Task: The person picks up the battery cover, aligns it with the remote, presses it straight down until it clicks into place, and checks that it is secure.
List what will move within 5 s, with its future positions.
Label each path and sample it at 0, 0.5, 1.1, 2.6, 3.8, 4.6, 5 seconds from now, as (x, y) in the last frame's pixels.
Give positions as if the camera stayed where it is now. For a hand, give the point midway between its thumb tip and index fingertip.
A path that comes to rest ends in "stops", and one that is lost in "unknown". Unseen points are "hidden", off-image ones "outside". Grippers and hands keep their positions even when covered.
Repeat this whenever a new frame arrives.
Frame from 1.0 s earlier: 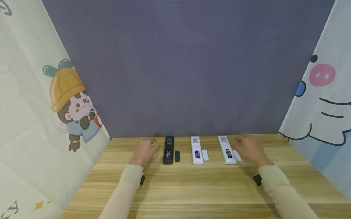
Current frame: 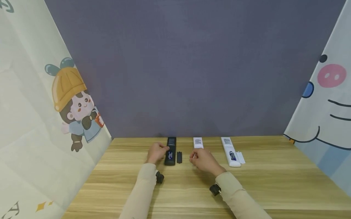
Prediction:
black battery cover: (179, 158) (179, 158) (179, 157) (179, 157) (179, 157) (177, 152) (175, 151)
right hand: (192, 161) (183, 157) (181, 155) (181, 156) (182, 154) (181, 149) (180, 148)

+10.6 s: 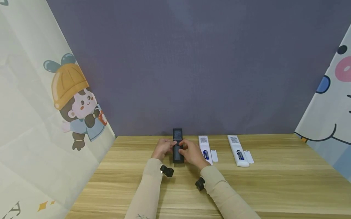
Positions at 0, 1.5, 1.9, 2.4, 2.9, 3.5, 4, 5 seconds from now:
black remote control: (178, 145) (178, 146) (178, 146) (183, 141) (183, 142) stops

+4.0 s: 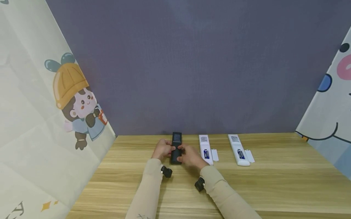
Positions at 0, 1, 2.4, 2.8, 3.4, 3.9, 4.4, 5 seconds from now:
left hand: (175, 148) (175, 149) (175, 146) (176, 143) (191, 138) (201, 147) (205, 148) (206, 147)
right hand: (179, 155) (178, 155) (179, 156) (183, 148) (207, 140) (215, 146) (216, 149) (216, 151)

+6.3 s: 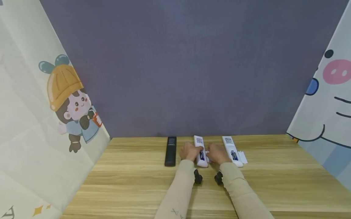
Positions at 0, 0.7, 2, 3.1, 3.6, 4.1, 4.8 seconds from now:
white battery cover: (207, 156) (208, 156) (209, 153) (204, 152) (202, 153) (201, 154) (200, 158)
right hand: (210, 154) (210, 154) (211, 148) (206, 147) (204, 148) (203, 149) (201, 153)

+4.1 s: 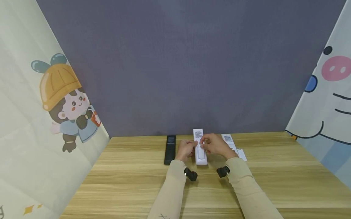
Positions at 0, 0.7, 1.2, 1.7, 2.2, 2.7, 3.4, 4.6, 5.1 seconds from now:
white remote control: (200, 147) (199, 150) (199, 153) (198, 153) (198, 153) (199, 153) (200, 153) (198, 156) (198, 159)
white battery cover: (201, 152) (200, 156) (199, 159) (198, 159) (199, 159) (200, 159) (200, 159) (198, 163) (198, 166)
left hand: (199, 143) (199, 146) (199, 149) (198, 149) (198, 149) (199, 149) (199, 152) (199, 156) (198, 159)
right hand: (203, 147) (201, 151) (201, 154) (201, 155) (202, 155) (204, 156) (204, 156) (203, 160) (203, 163)

